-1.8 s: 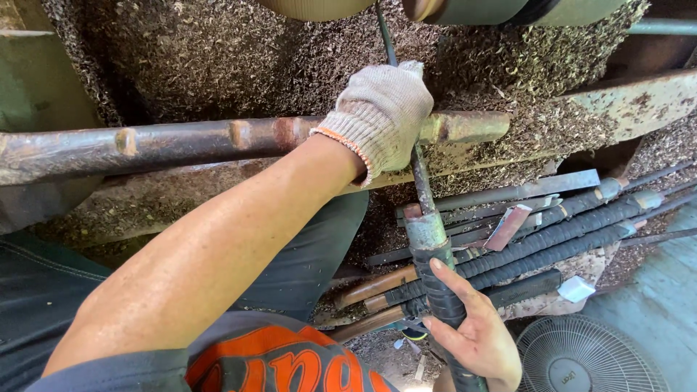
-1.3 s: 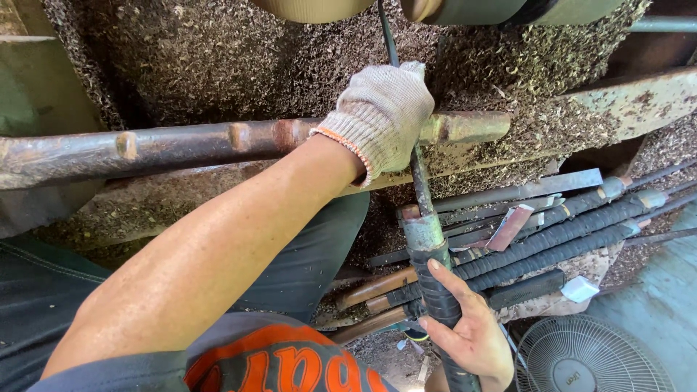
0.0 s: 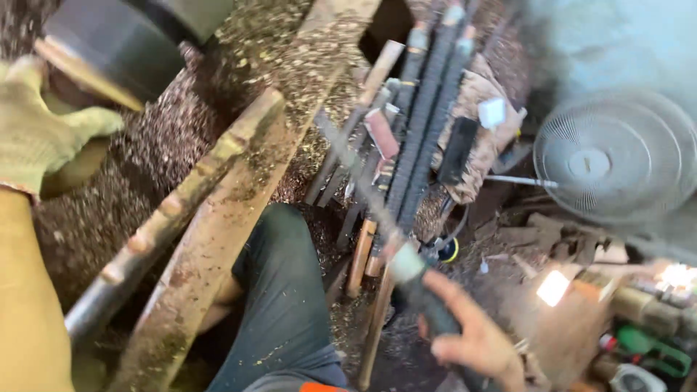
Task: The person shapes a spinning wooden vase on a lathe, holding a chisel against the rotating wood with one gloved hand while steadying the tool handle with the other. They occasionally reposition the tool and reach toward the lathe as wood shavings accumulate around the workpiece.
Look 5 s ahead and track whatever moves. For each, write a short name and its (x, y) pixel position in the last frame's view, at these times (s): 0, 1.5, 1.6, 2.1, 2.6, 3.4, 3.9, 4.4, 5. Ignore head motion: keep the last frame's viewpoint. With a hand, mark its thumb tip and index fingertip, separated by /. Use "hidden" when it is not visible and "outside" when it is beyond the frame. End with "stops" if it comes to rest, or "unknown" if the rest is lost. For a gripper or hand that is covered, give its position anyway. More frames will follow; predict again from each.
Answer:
long chisel with black-wrapped wooden handle: (416, 281) (463, 109) (460, 102) (464, 121) (541, 108) (400, 222) (386, 186) (365, 184) (368, 185)
right hand: (437, 351)/(423, 284) (404, 206)/(422, 181) (400, 212)/(409, 187) (402, 234)/(407, 197) (560, 268)/(535, 254) (419, 246)/(399, 215) (423, 238)/(401, 201) (392, 237)/(378, 199) (401, 247)/(387, 208)

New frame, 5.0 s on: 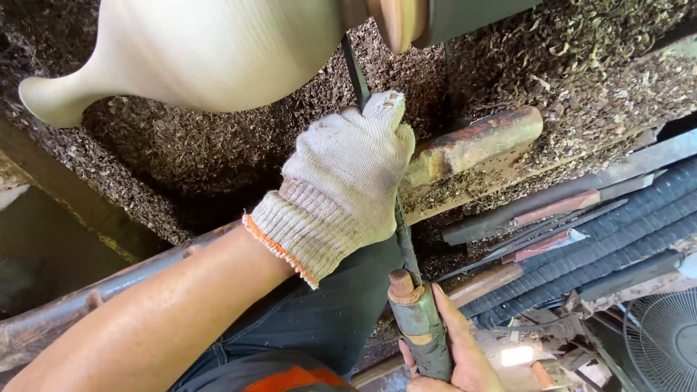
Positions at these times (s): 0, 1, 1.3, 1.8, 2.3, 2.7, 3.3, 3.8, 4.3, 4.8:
right hand: (409, 379)/(432, 289) (404, 373)/(435, 291) (405, 371)/(436, 289) (408, 369)/(440, 287) (406, 365)/(439, 285) (424, 369)/(443, 278) (420, 370)/(441, 280) stops

